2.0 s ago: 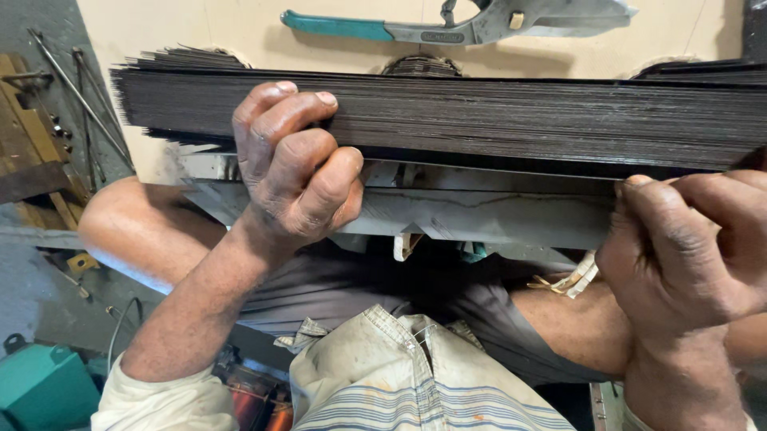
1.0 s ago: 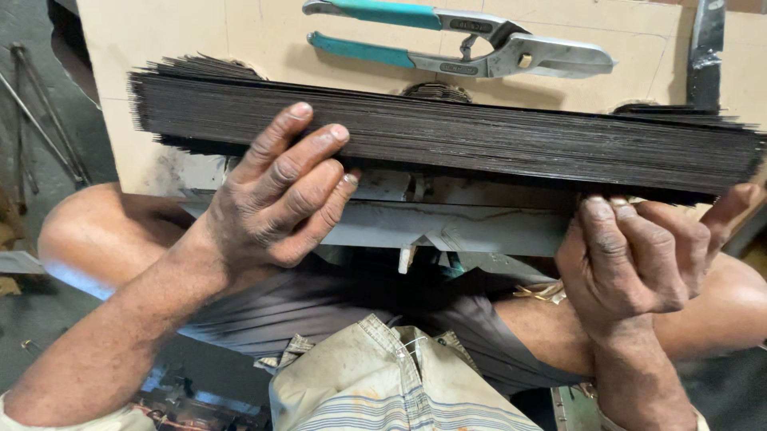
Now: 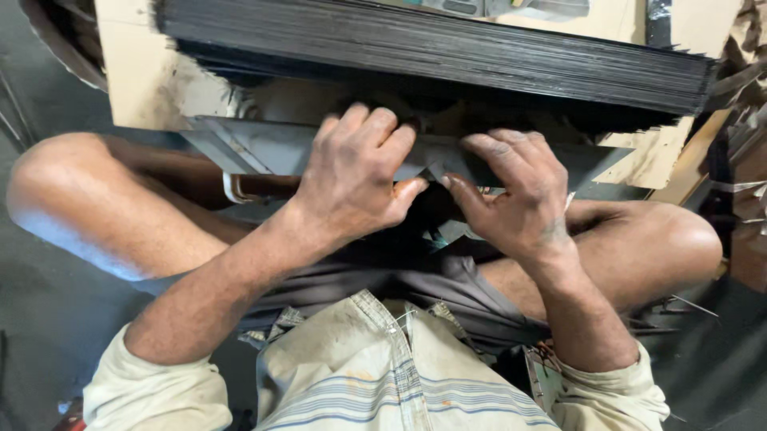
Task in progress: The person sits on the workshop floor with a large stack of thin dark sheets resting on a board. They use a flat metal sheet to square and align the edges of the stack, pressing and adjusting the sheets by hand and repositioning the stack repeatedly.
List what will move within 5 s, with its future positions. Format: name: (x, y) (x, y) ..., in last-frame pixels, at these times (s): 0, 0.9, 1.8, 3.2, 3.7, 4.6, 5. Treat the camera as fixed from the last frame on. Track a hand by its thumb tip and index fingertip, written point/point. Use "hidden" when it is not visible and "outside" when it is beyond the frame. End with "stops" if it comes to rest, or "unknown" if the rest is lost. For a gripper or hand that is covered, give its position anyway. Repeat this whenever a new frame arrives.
thin grey steel lamination strip: (429, 156) (411, 155) (393, 127) (391, 102) (396, 99) (351, 92) (343, 103)
left hand: (418, 190)/(404, 145) (330, 176)/(299, 128) (218, 100)/outside (227, 147)/(108, 46) (214, 138)/(156, 106) (149, 106)/(123, 127) (131, 105)/(108, 116)
right hand: (449, 176)/(467, 139) (471, 171)/(483, 151) (302, 100)/(282, 82) (304, 96)/(286, 71) (306, 96)/(294, 63) (286, 83)/(261, 70) (282, 83)/(273, 84)

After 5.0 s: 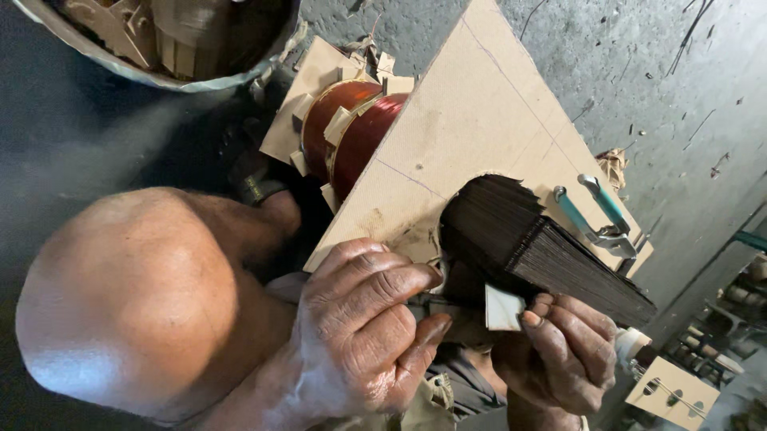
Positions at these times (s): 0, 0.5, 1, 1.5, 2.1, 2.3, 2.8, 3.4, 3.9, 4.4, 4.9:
thin grey steel lamination strip: (539, 316) (556, 314) (553, 323) (540, 321) (540, 315) (537, 310) (529, 309) stops
left hand: (443, 322)/(407, 321) (442, 316)/(409, 318) (499, 330)/(484, 265) (448, 280)/(427, 259) (442, 276)/(402, 251) (434, 278)/(386, 256) (408, 262)/(359, 249) (412, 269)/(365, 261) (422, 269)/(377, 257) (430, 263)/(379, 255) (420, 266)/(365, 256)
right hand: (533, 310)/(533, 315) (536, 302)/(548, 302) (535, 310)/(556, 310) (565, 328)/(582, 335) (563, 324)/(574, 327) (558, 321)/(571, 324) (552, 321)/(563, 322) (540, 316)/(554, 324) (540, 318)/(553, 325) (548, 310)/(560, 318) (539, 319)/(557, 327)

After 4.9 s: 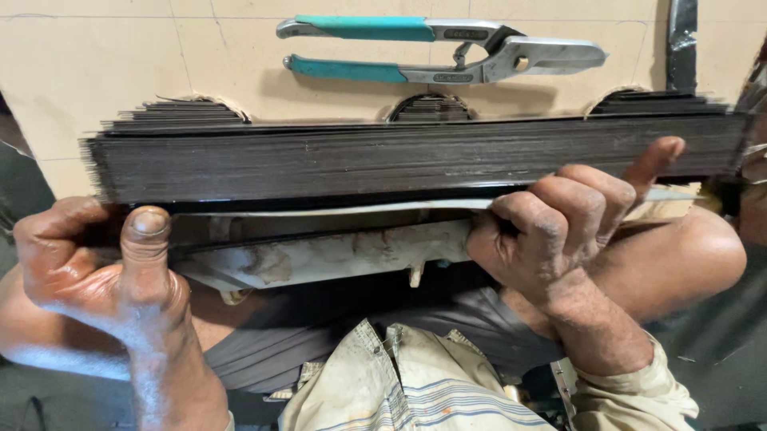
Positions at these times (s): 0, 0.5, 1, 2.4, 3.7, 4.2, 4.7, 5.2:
thin grey steel lamination strip: (413, 206) (426, 190) (459, 204) (471, 204) (447, 198) (427, 186) (421, 195) (419, 188)
knife with black taped handle: (681, 46) (681, 46) (681, 46) (574, 230) (653, 238) (676, 56) stops
left hand: (157, 214)/(106, 226) (239, 217)/(177, 197) (398, 210)/(435, 200) (398, 211)/(425, 198) (398, 210)/(417, 198) (336, 217)/(345, 200) (237, 217)/(235, 212) (265, 215)/(252, 210)
right hand: (500, 209)/(511, 210) (487, 187)/(496, 182) (679, 141)/(716, 96) (627, 271)/(611, 236) (597, 272)/(575, 240) (711, 127)/(709, 116) (575, 196)/(556, 186) (572, 202)/(559, 189)

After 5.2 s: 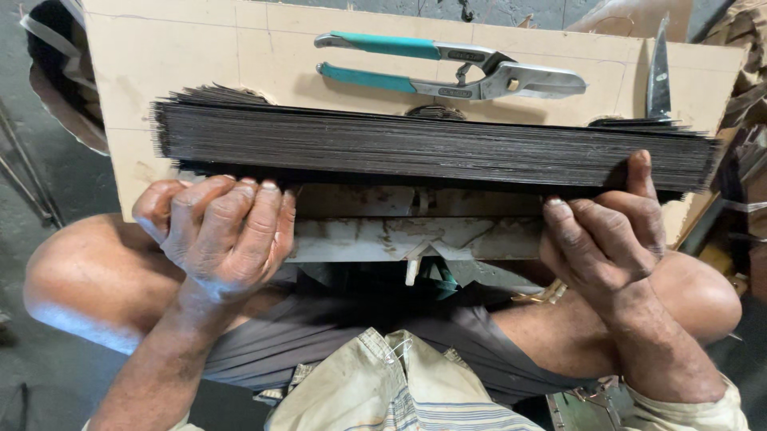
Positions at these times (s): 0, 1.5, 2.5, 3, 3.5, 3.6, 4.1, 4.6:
thin grey steel lamination strip: (419, 237) (426, 228) (453, 219) (456, 238) (443, 231) (445, 230) (520, 193) (539, 209)
left hand: (282, 197)/(272, 188) (412, 253)/(391, 227) (422, 218)/(445, 205) (532, 258)/(551, 243) (519, 263)/(536, 247) (525, 262)/(540, 248) (565, 218)/(594, 190) (615, 213)/(639, 198)
right hand: (562, 217)/(548, 203) (448, 261)/(453, 229) (615, 259)/(627, 257) (609, 212)/(639, 208) (614, 223)/(635, 220) (611, 224)/(632, 218) (606, 217)/(633, 210) (613, 216)/(625, 206)

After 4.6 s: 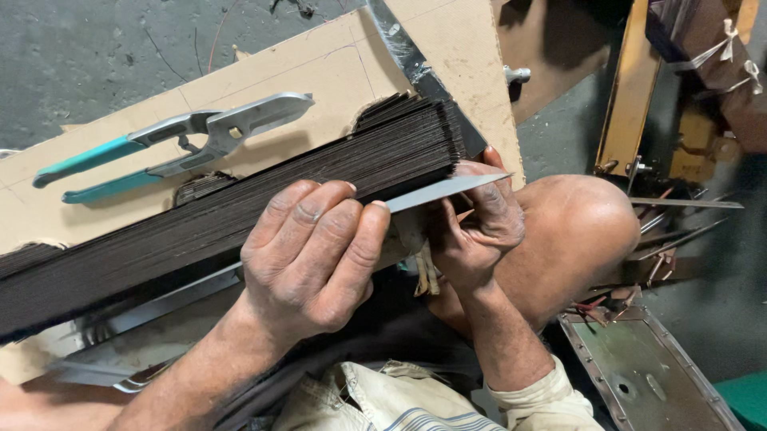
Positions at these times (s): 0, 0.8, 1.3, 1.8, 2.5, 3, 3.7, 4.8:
thin grey steel lamination strip: (282, 254) (257, 260) (245, 254) (247, 256) (250, 252) (239, 253) (239, 244) hidden
thin grey steel lamination strip: hidden (302, 273) (302, 273) (302, 273) (302, 273) (302, 273) (302, 273) (283, 262)
left hand: (371, 220)/(378, 199) (189, 293)/(172, 295) (155, 284)/(143, 284) (163, 291)/(149, 292) (175, 289)/(151, 288) (164, 304)/(160, 291) (154, 295)/(152, 290) (266, 328)/(223, 294)
right hand: (435, 191)/(443, 176) (452, 194)/(448, 200) (433, 185)/(438, 189) (431, 189)/(438, 188) (435, 189)/(433, 188) (414, 202)/(411, 195) (412, 190)/(407, 192) (282, 293)/(246, 267)

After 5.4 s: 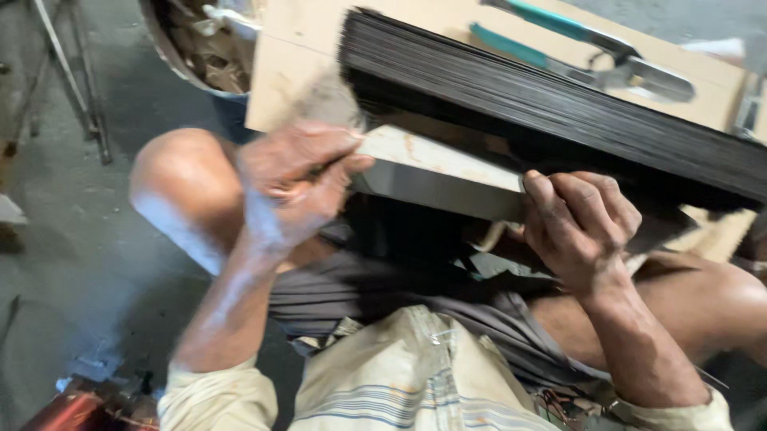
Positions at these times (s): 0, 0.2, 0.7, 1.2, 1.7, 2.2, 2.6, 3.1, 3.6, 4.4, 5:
thin grey steel lamination strip: (521, 183) (495, 180) (476, 170) (488, 193) (487, 189) (484, 182) (496, 156) (496, 135) (488, 123) (456, 118) (485, 161)
left hand: (367, 158)/(353, 140) (371, 158)/(352, 133) (371, 111)/(280, 19) (362, 114)/(292, 2) (360, 112)/(294, 7) (357, 111)/outside (376, 104)/outside (344, 154)/(262, 32) (341, 154)/(295, 55) (337, 123)/(291, 32) (300, 94)/(293, 74)
right hand: (533, 185)/(529, 172) (459, 180)/(444, 153) (438, 152)/(429, 139) (430, 181)/(428, 169) (418, 182)/(418, 168) (414, 178)/(418, 164) (455, 153)/(446, 128) (457, 132)/(469, 111) (453, 122)/(448, 97) (417, 107)/(405, 85) (599, 209)/(613, 197)

